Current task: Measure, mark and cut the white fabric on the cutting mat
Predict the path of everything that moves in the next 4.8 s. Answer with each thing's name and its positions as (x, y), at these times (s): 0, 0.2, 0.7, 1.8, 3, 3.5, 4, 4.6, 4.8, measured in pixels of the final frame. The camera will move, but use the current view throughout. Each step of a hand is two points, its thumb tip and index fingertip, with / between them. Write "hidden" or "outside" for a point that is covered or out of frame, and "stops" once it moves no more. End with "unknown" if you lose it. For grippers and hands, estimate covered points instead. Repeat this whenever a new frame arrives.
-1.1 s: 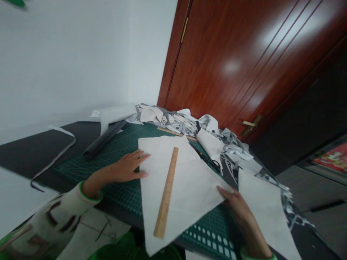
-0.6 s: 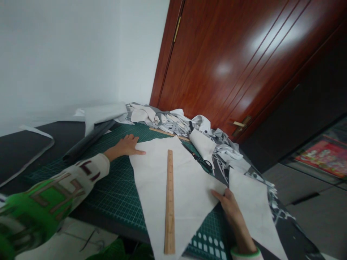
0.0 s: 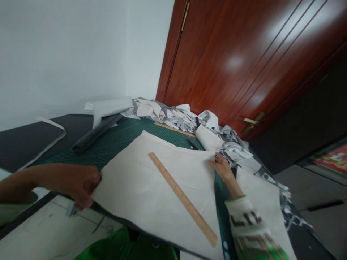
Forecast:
wide wooden ruler: (178, 192) (178, 192) (178, 190) (167, 150) stops
left hand: (91, 202)/(79, 203) (86, 171)/(85, 167) (147, 173)/(156, 161) (158, 162)/(162, 148) (155, 158)/(155, 145) stops
right hand: (207, 160)/(210, 156) (198, 164)/(201, 158) (189, 207)/(189, 202) (181, 158)/(180, 154) (177, 153)/(176, 151) (178, 153)/(178, 152) stops

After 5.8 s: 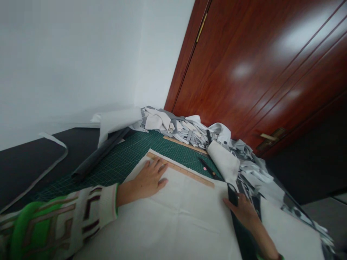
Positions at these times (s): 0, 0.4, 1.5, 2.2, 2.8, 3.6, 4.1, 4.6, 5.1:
wide wooden ruler: (178, 168) (179, 167) (181, 171) (181, 171) (181, 173) (181, 173) (177, 172) (169, 171) (173, 171)
small pink tailor's chalk: (204, 168) (204, 168) (204, 168) (204, 168) (205, 168) (188, 161) (174, 156) (154, 153) (163, 158)
left hand: (165, 179)/(167, 166) (164, 179)/(167, 166) (164, 179)/(169, 168) (165, 180)/(169, 167) (166, 183)/(170, 169) (167, 184)/(169, 168) (167, 185)/(167, 168) stops
right hand: (226, 197)/(232, 195) (226, 203)/(234, 203) (231, 229)/(233, 233) (209, 169)/(207, 169) (207, 167)/(205, 166) (206, 170)/(205, 171) (173, 156)/(175, 159) (155, 154)/(155, 157) (163, 159)/(162, 161)

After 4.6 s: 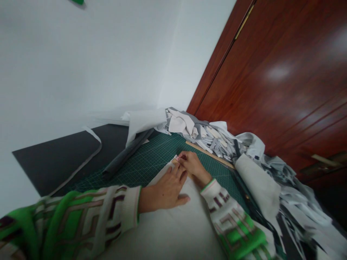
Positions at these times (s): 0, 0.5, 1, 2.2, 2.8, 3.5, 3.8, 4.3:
wide wooden ruler: (192, 181) (197, 181) (199, 182) (206, 188) (207, 188) (209, 188) (208, 188) (207, 185)
small pink tailor's chalk: (177, 157) (185, 164) hidden hidden hidden hidden hidden hidden
left hand: (190, 200)/(187, 172) (190, 199)/(186, 173) (189, 198)/(185, 173) (187, 197)/(188, 174) (203, 210)/(206, 187) (217, 217)/(222, 200) (217, 218)/(224, 202) (215, 216)/(223, 201)
right hand: (178, 158)/(177, 161) (186, 165)/(184, 167) (200, 175)/(200, 180) (232, 201)/(231, 207) (231, 199)/(226, 201) (238, 203)/(234, 207) (242, 206)/(237, 209) (242, 207)/(238, 209)

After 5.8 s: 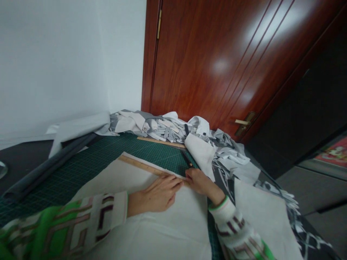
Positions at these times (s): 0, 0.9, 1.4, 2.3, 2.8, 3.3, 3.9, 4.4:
wide wooden ruler: (155, 171) (154, 170) (154, 170) (146, 181) (148, 177) (156, 177) (161, 179) (160, 178)
small pink tailor's chalk: hidden hidden (209, 189) (201, 195) (200, 194) hidden hidden hidden
left hand: (174, 195)/(184, 185) (174, 194)/(185, 185) (175, 194)/(186, 186) (165, 209)/(179, 198) (169, 187)/(173, 186) (178, 187)/(184, 189) (181, 199)/(188, 195) (174, 193)/(186, 191)
right hand: (184, 179)/(187, 182) (211, 188)/(212, 193) (207, 188)/(208, 194) (200, 193)/(203, 200) (200, 192)/(202, 199) (206, 197)/(207, 203) stops

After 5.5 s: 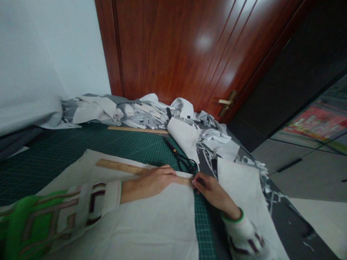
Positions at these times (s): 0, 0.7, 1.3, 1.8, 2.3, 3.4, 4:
wide wooden ruler: (144, 172) (146, 172) (146, 172) (147, 172) (146, 172) (136, 178) (135, 177)
small pink tailor's chalk: (194, 182) (194, 181) (194, 181) (194, 180) (194, 179) (190, 185) (185, 185)
left hand: (173, 179)/(176, 183) (173, 180)/(176, 182) (172, 181)/(176, 180) (170, 182)/(176, 180) (170, 181)/(174, 181) (164, 181)/(171, 182) (166, 183)/(172, 184)
right hand: (193, 181)/(194, 186) (193, 179)/(194, 185) (193, 179)/(194, 184) (193, 178)/(194, 184) (192, 176)/(194, 182) (188, 183)/(191, 189) (186, 184)/(185, 188)

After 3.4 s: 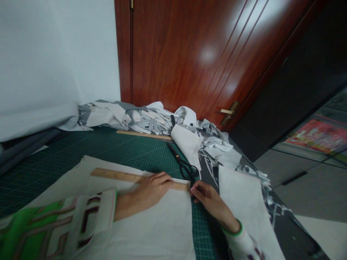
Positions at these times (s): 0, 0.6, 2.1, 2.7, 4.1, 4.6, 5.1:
small pink tailor's chalk: (192, 190) (187, 189) (188, 191) (188, 191) (177, 181) (188, 182) (200, 182)
left hand: (167, 185)/(174, 187) (169, 187)/(174, 188) (160, 203)/(170, 191) (163, 205)/(172, 188) (171, 206)/(175, 188) (171, 206)/(176, 189) (168, 201)/(177, 188)
right hand: (190, 188)/(192, 194) (188, 188)/(187, 193) (189, 190)/(189, 195) (189, 190)/(189, 195) (179, 180)/(178, 185) (195, 184)/(192, 188) (199, 179)/(200, 185)

